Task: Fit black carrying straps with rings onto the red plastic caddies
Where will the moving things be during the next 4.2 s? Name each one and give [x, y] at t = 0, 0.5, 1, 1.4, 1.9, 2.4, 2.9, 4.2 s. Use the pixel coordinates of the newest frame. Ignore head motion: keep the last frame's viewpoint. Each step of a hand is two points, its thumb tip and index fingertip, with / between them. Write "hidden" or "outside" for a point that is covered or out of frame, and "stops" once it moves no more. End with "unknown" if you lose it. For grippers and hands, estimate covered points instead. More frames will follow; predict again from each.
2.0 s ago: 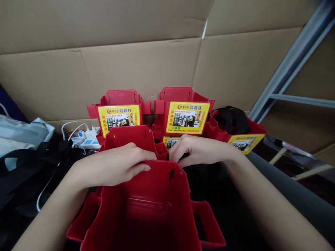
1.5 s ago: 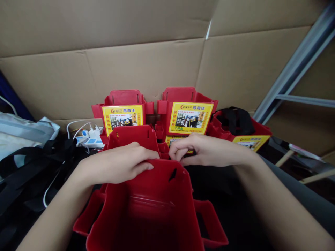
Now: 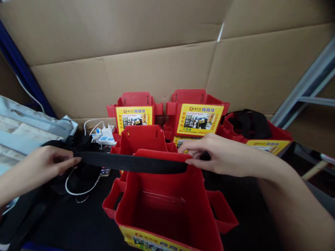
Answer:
red plastic caddy with yellow label: [166, 206] [166, 206] [167, 208] [178, 212] [169, 209] [167, 207] [168, 209] [170, 207]
black strap with metal rings: hidden [153, 167] [146, 190] [161, 166] [161, 166] [148, 219] [173, 188] [139, 163]
right hand: [189, 160]/[180, 160] [190, 162]/[182, 162] [181, 158]/[169, 153] [167, 167]/[149, 154] [159, 166]/[154, 162] [161, 159]/[149, 150] [190, 176]/[183, 175] [196, 173]/[189, 192]

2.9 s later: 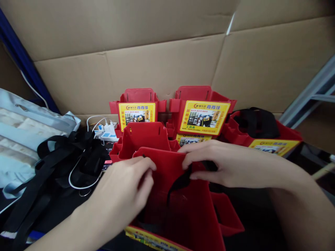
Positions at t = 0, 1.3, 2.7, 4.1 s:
black strap with metal rings: [175, 185] [141, 159] [157, 212] [163, 214]
left hand: [151, 171]/[154, 173] [116, 146]/[114, 142] [133, 173]/[145, 170] [140, 153]/[146, 149]
right hand: [193, 173]/[186, 172] [199, 170]/[192, 189] [159, 154]/[146, 153] [149, 151]/[147, 155]

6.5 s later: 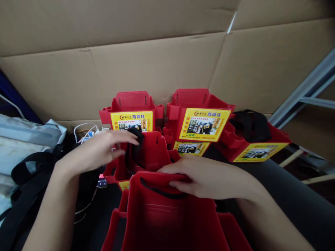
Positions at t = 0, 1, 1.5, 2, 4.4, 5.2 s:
black strap with metal rings: [132, 150] [119, 145] [149, 109] [164, 126] [110, 146] [169, 182]
left hand: [122, 149]/[136, 147] [108, 135]/[116, 137] [106, 135]/[112, 142] [149, 127]/[152, 126] [112, 109]/[110, 122] [167, 188]/[171, 187]
right hand: [175, 182]/[163, 187] [155, 170]/[140, 158] [185, 106]/[168, 97] [183, 130]/[181, 138] [207, 165]/[198, 161] [218, 166]/[196, 155]

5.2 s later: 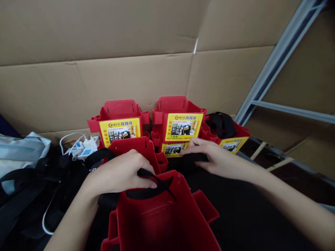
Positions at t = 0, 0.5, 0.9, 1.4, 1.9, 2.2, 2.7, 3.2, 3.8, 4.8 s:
black strap with metal rings: [157, 180] [156, 180] [160, 181] [162, 183] [165, 182] [164, 143] [151, 128] [152, 132] [154, 137] [143, 133]
left hand: [155, 185]/[159, 184] [158, 186]/[158, 185] [152, 188]/[153, 187] [151, 186]/[155, 185] [156, 189]/[159, 183] [147, 141]/[149, 136] [149, 141]/[144, 133] [134, 143]/[136, 138] [124, 129]/[125, 123] [127, 118]/[131, 122]
right hand: [196, 161]/[179, 153] [182, 150]/[176, 145] [178, 178]/[169, 179] unknown

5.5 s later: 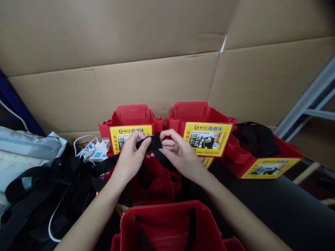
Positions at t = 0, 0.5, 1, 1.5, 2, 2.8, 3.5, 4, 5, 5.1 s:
black strap with metal rings: [154, 144] [153, 147] [159, 154] [159, 153] [155, 151] [162, 152] [162, 150] [160, 152] [162, 153] [166, 153]
left hand: [152, 138]/[147, 142] [154, 141]/[156, 139] [158, 147]/[161, 146] [162, 151]/[161, 146] [152, 149]/[156, 145] [167, 157]/[163, 148] [158, 145]/[156, 144] [162, 150]/[157, 143] [159, 149]/[158, 151] [161, 151]/[159, 154]
right hand: [160, 147]/[161, 141] [156, 150]/[161, 143] [164, 145]/[166, 146] [170, 145]/[177, 153] [162, 146]/[166, 151] [169, 142]/[167, 135] [168, 143]/[166, 136] [167, 144]/[165, 139] [172, 151]/[170, 150] [175, 146]/[175, 149]

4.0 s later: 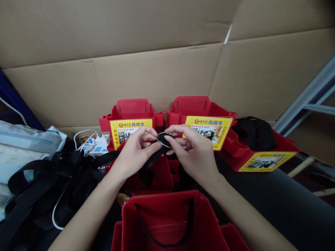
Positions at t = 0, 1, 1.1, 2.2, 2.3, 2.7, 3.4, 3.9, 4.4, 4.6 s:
black strap with metal rings: [161, 144] [163, 145] [167, 145] [167, 142] [167, 144] [160, 156] [165, 149] [165, 147] [164, 145] [161, 144]
left hand: [162, 143]/[158, 136] [160, 141]/[159, 144] [162, 144]/[160, 147] [160, 148]/[155, 148] [162, 149]/[157, 149] [166, 163]/[165, 160] [160, 151]/[163, 146] [167, 153]/[168, 144] [158, 144]/[155, 147] [152, 141]/[150, 145]
right hand: [168, 137]/[166, 132] [173, 143]/[171, 143] [176, 139]/[176, 141] [186, 124]/[176, 130] [179, 134]/[174, 140] [167, 156]/[170, 158] [163, 149]/[160, 149] [166, 149]/[166, 144] [167, 146]/[158, 139] [168, 146]/[167, 142]

